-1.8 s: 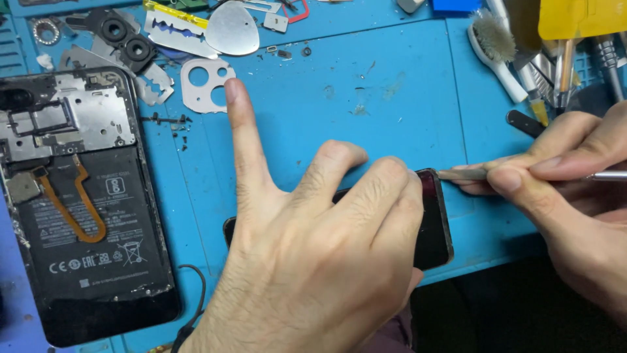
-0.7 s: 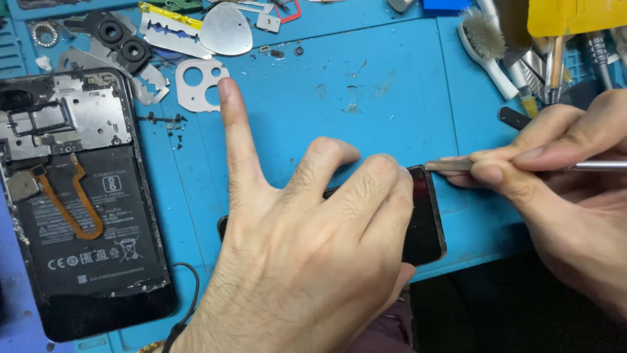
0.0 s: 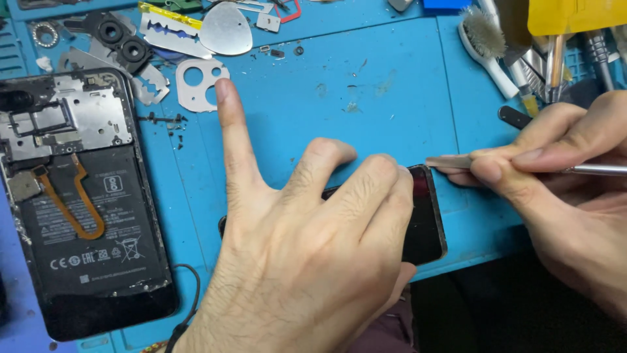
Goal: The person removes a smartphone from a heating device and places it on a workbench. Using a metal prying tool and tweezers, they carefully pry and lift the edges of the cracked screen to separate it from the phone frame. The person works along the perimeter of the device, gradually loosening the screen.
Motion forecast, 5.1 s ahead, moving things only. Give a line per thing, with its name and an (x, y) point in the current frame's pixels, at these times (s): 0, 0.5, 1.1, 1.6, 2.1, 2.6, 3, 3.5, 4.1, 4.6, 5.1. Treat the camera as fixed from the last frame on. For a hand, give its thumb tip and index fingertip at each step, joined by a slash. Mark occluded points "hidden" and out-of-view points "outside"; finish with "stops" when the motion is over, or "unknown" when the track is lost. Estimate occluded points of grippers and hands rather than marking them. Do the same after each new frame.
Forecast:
metal prying spatula: (576, 169) (574, 165) (576, 164) (579, 170) (579, 162) (580, 160) (582, 167) (590, 159) outside (529, 134) (529, 134)
black curved tweezers: (515, 118) (515, 118) (515, 118) (515, 118) (515, 118) (515, 118) (515, 118) (515, 118) (515, 118) (537, 130) outside
cracked black smartphone screen: (334, 221) (334, 221) (337, 219) (335, 221) (335, 219) (337, 219) (339, 218) (338, 218) (356, 226) (350, 235) (339, 228)
left hand: (382, 211)/(381, 193) (377, 201)/(380, 196) (382, 204)/(382, 195) (386, 216)/(383, 189) (391, 224)/(384, 187) (386, 219)/(383, 193) (397, 230)/(390, 188) (409, 247)/(388, 188) (410, 277)/(417, 177) (417, 280)/(423, 187) (416, 275)/(382, 202)
right hand: (474, 153)/(526, 166) (470, 147)/(479, 162) (472, 149)/(467, 152) (473, 151)/(466, 157) (471, 149)/(495, 170) (472, 149)/(483, 171) (477, 150)/(498, 174) (478, 148)/(523, 163) (589, 191)/(618, 193) (610, 172)/(602, 136) outside

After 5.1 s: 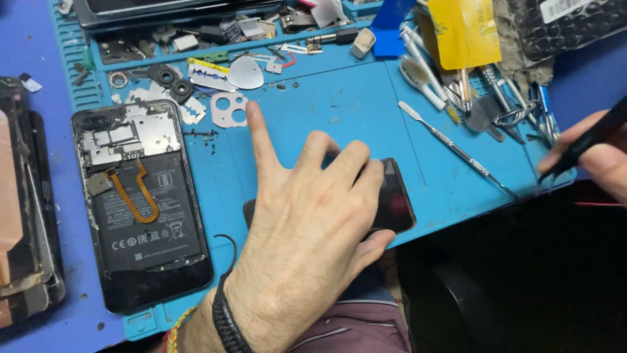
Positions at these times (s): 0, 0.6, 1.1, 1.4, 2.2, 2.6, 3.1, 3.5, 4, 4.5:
black curved tweezers: (588, 142) (506, 161) (508, 167) (493, 169) (495, 175) (494, 178) (498, 173) (512, 168) (506, 164) (517, 147)
cracked black smartphone screen: (331, 208) (329, 195) (328, 189) (327, 191) (323, 190) (325, 191) (324, 192) (325, 192) (337, 197) (340, 204)
left hand: (392, 238)/(360, 182) (372, 178)/(364, 166) (358, 149)/(358, 182) (358, 147)/(358, 181) (342, 151)/(355, 188) (345, 151)/(355, 188) (351, 147)/(355, 187) (353, 146)/(355, 186) (399, 152)/(381, 174) (338, 122)/(345, 162)
right hand: (576, 147)/(554, 138) (444, 147)/(420, 129) (450, 157)/(476, 147) (434, 161)/(450, 157) (443, 171)/(456, 166) (432, 164)/(445, 172) (445, 165)/(449, 161) (495, 161)/(501, 147) (458, 169)/(481, 165) (475, 146)/(499, 136)

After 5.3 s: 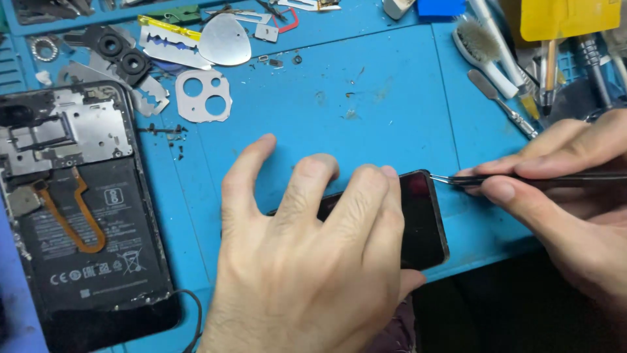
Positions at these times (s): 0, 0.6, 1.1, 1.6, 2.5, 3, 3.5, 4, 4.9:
cracked black smartphone screen: (338, 228) (332, 226) (329, 228) (329, 227) (330, 228) (329, 229) (331, 233) (333, 236) (324, 234)
left hand: (421, 260)/(383, 179) (385, 224)/(376, 221) (365, 212)/(380, 218) (366, 207)/(377, 221) (365, 207)/(383, 219) (358, 208)/(377, 227) (352, 211)/(373, 242) (355, 200)/(372, 244) (351, 199)/(368, 244)
right hand: (486, 175)/(524, 165) (493, 181)/(523, 178) (492, 180)/(522, 180) (492, 182)/(523, 180) (483, 177)/(515, 176) (488, 183)/(521, 175) (476, 177)/(516, 172) (474, 183)/(519, 184) (481, 184)/(516, 179)

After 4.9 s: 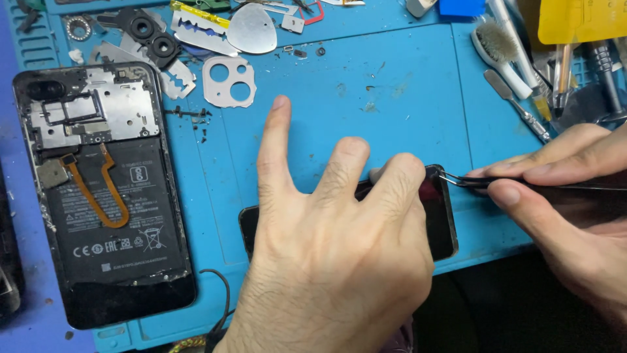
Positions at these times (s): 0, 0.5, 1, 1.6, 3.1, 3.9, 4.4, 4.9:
black curved tweezers: (558, 187) (561, 192) (556, 190) (554, 189) (595, 253) outside (614, 346) (622, 322)
cracked black smartphone screen: (349, 216) (346, 215) (347, 215) (347, 215) (355, 256) (348, 257) (360, 255) (382, 257)
thin black adhesive strip: hidden hidden hidden hidden (436, 243) outside (505, 340) (535, 315)
left hand: (378, 181)/(390, 227) (371, 185)/(387, 229) (378, 184)/(391, 225) (376, 185)/(387, 227) (353, 292)/(354, 197) (311, 297)/(269, 188) (318, 304)/(306, 184) (497, 305)/(506, 265)
right hand: (495, 180)/(531, 175) (504, 184)/(535, 183) (496, 183)/(532, 181) (490, 174)/(514, 187) (512, 229)/(565, 250) (462, 333)/outside (571, 339)/(617, 342) (589, 322)/outside

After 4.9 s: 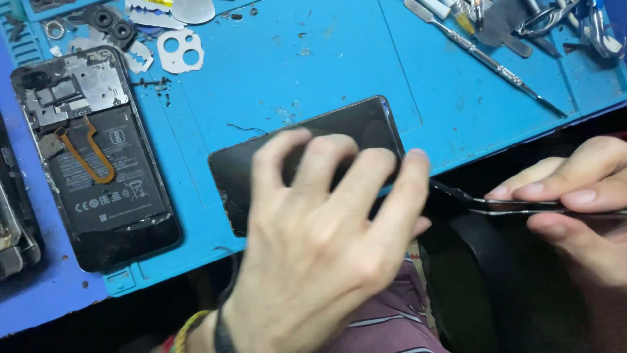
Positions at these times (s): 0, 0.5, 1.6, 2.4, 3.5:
black curved tweezers: (568, 208) (556, 199) (448, 228) (383, 291) (423, 247)
cracked black smartphone screen: (309, 166) (302, 156) (295, 157) (284, 161) (226, 192)
thin black adhesive strip: (449, 191) (420, 209) (394, 209) (315, 272) hidden
left hand: (424, 196)/(414, 151) (393, 178)/(396, 192) (378, 212)/(349, 156) (334, 175)/(330, 167) (241, 308)/(276, 292)
right hand: (543, 218)/(575, 194) (532, 212)/(556, 184) (410, 179)/(403, 183) (357, 260)/(340, 240) (379, 336)/(351, 306)

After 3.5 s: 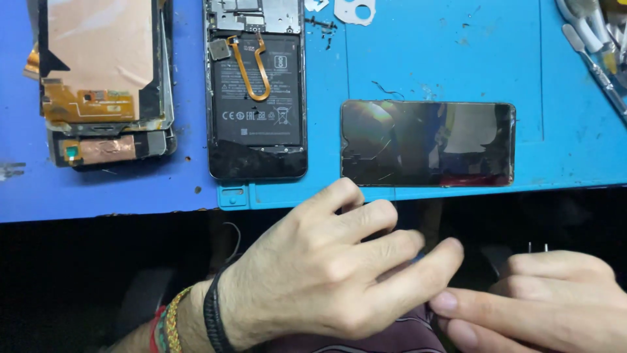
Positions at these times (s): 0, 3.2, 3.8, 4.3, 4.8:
black curved tweezers: (538, 252) (584, 33) (444, 97) (526, 121) (591, 139)
cracked black smartphone screen: (428, 143) (428, 143) (435, 131) stops
left hand: (427, 248)/(442, 246) (278, 36)/(317, 27) (447, 250)/(409, 131) (445, 242)/(404, 134) (442, 222)/(414, 151)
right hand: (461, 323)/(440, 289) (468, 66)/(474, 26) (472, 58)/(460, 62) unknown

